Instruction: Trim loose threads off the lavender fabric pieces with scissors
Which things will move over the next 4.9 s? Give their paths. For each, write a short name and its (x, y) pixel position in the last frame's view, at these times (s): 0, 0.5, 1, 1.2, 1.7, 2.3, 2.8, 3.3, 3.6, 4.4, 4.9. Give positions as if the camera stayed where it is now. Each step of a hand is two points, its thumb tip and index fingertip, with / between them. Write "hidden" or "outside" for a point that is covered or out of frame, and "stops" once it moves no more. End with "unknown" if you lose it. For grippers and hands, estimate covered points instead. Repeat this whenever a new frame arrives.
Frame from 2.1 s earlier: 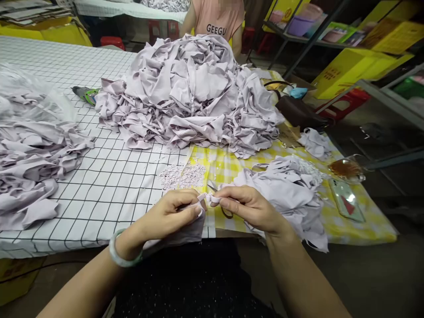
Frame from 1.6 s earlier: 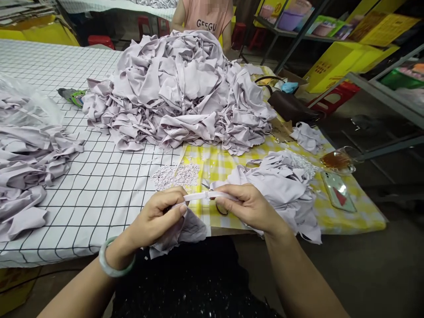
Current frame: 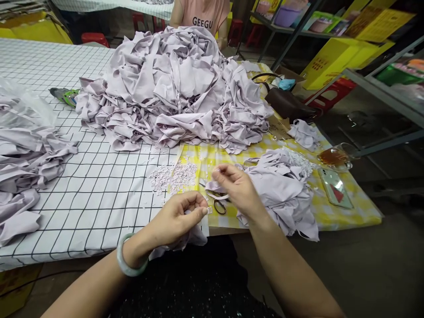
metal scissors: (215, 198) (215, 198) (215, 198) (215, 198) (215, 198) (215, 198) (215, 198) (214, 192) (217, 192) (194, 193) (179, 204)
lavender fabric piece with strap: (189, 235) (121, 221) (58, 207) (63, 207) (63, 213) (69, 223) (78, 222) (78, 214) (96, 219) (99, 219) (95, 217)
right hand: (216, 169)/(217, 170) (224, 187)/(216, 183) (259, 167)/(263, 151) (224, 178)/(221, 167) (90, 174)/(94, 181) (97, 185)/(91, 194) (99, 215)/(88, 203) (227, 196)/(221, 198) (230, 194)/(226, 196) (197, 201)/(190, 191) (168, 218)/(187, 214)

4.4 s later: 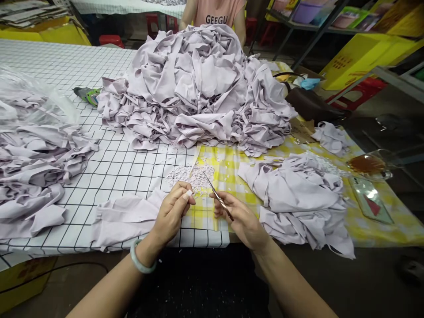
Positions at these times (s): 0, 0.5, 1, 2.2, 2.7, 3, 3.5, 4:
metal scissors: (217, 196) (203, 208) (205, 208) (223, 203) (195, 172) (153, 142) (123, 215) (132, 184)
lavender fabric piece with strap: (126, 219) (123, 217) (130, 214) (142, 210) (137, 217) (119, 213) (108, 200) (94, 215)
left hand: (189, 192)/(194, 205) (184, 193)/(193, 206) (190, 195)/(196, 208) (206, 191)/(207, 204) (101, 213)/(110, 208) (93, 224)/(93, 224) (114, 234)/(114, 237) (78, 227)/(88, 240)
right hand: (222, 205)/(212, 194) (192, 221)/(210, 218) (196, 217)/(213, 219) (212, 208)/(226, 216) (167, 193)/(179, 182) (113, 170)/(127, 159) (132, 220)/(122, 214) (111, 204)/(119, 188)

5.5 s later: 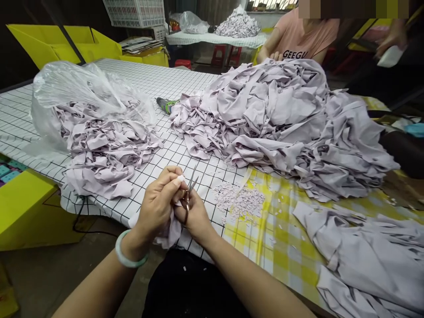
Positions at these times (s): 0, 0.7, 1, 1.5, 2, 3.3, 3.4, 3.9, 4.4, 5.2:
metal scissors: (189, 190) (242, 229) (244, 229) (246, 230) (258, 242) (419, 262) outside outside (423, 217) hidden
lavender fabric piece with strap: (169, 221) (194, 208) (198, 209) (201, 209) (211, 211) hidden hidden hidden hidden hidden
lavender fabric piece with strap: hidden hidden hidden hidden hidden (367, 228) (375, 238) (378, 239) outside hidden
left hand: (179, 178)/(186, 189) (232, 212)/(234, 225) (236, 214)/(239, 226) (240, 217)/(243, 231) (255, 225)/(258, 238) (331, 176)/(338, 173) (328, 202)/(328, 203) (344, 193)/(331, 193) outside outside
right hand: (167, 205)/(179, 196) (228, 240)/(248, 245) (230, 239)/(251, 245) (231, 238)/(253, 249) (245, 241)/(263, 262) (379, 239)/(396, 248) (411, 243)/outside (406, 242)/(423, 255) (389, 207)/(405, 209) outside

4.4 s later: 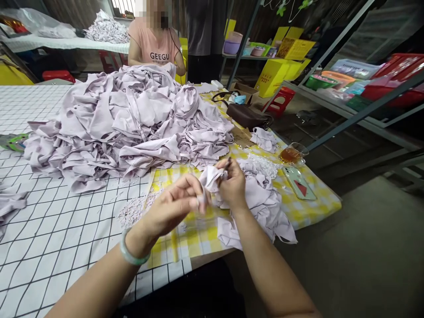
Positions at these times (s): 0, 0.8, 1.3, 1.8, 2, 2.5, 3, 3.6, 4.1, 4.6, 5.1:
metal scissors: (225, 168) (275, 161) (231, 191) (210, 212) (158, 245) (161, 232) (164, 234) (173, 231) (156, 229) (84, 300) outside
lavender fabric piece with strap: (211, 181) (223, 191) (213, 214) outside (112, 309) (118, 285) (130, 271) (138, 269) (44, 303) outside outside
left hand: (202, 205)/(203, 200) (228, 225)/(223, 214) unknown
right hand: (214, 170)/(219, 167) (229, 164)/(246, 164) (217, 204)/(220, 196) (186, 236)/(193, 214) (126, 266)/(136, 256) (148, 254)/(167, 240) (149, 252)/(174, 242) (161, 243)/(184, 242) (143, 263)/(142, 237) outside/(74, 301) outside

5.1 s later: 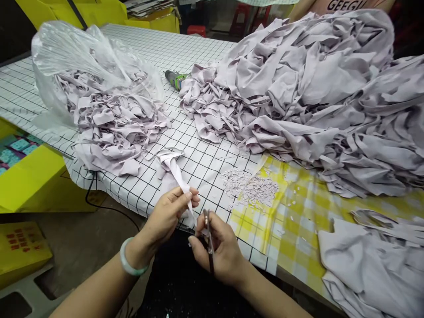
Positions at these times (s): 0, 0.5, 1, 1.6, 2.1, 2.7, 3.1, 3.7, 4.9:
metal scissors: (209, 240) (218, 179) (206, 154) (206, 153) (207, 173) (252, 210) (256, 217) (263, 220) (222, 220)
lavender fabric piece with strap: (174, 175) (192, 194) (188, 184) (193, 201) (187, 204) (200, 192) (214, 193) (222, 192) (195, 185)
left hand: (197, 198)/(198, 197) (188, 202)/(196, 207) (178, 188)/(182, 199) (179, 189)/(179, 201) (185, 163)/(191, 180) (240, 193)/(242, 210) (251, 201)/(252, 217) (261, 206)/(261, 222) (189, 204)/(187, 187)
right hand: (189, 242)/(202, 236) (196, 186)/(207, 182) (188, 166)/(195, 157) (188, 174)/(193, 168) (182, 187)/(193, 183) (237, 219)/(258, 228) (242, 224)/(264, 232) (248, 222)/(269, 236) (211, 230)/(219, 199)

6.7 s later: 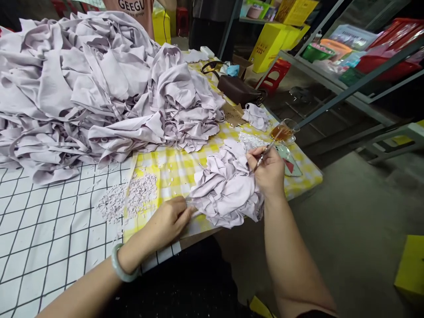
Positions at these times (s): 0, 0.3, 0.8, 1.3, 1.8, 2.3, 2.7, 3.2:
metal scissors: (262, 158) (251, 164) (249, 151) (244, 153) (158, 201) (149, 222) stops
lavender fabric piece with strap: (215, 199) (216, 196) (212, 212) (158, 275) (146, 257) (142, 264) stops
left hand: (195, 208)/(184, 223) (190, 193)/(190, 193) (169, 283)/(172, 276) (127, 288)/(133, 317) (115, 244)/(126, 257) (111, 220)/(125, 228) (115, 220)/(126, 227) (119, 219)/(130, 226)
right hand: (245, 156)/(254, 155) (238, 163)/(242, 162) (236, 149)/(241, 151) (225, 151)/(236, 150) (128, 244)/(147, 224) (132, 245)/(152, 229) (130, 246)/(158, 236) (129, 240)/(157, 235)

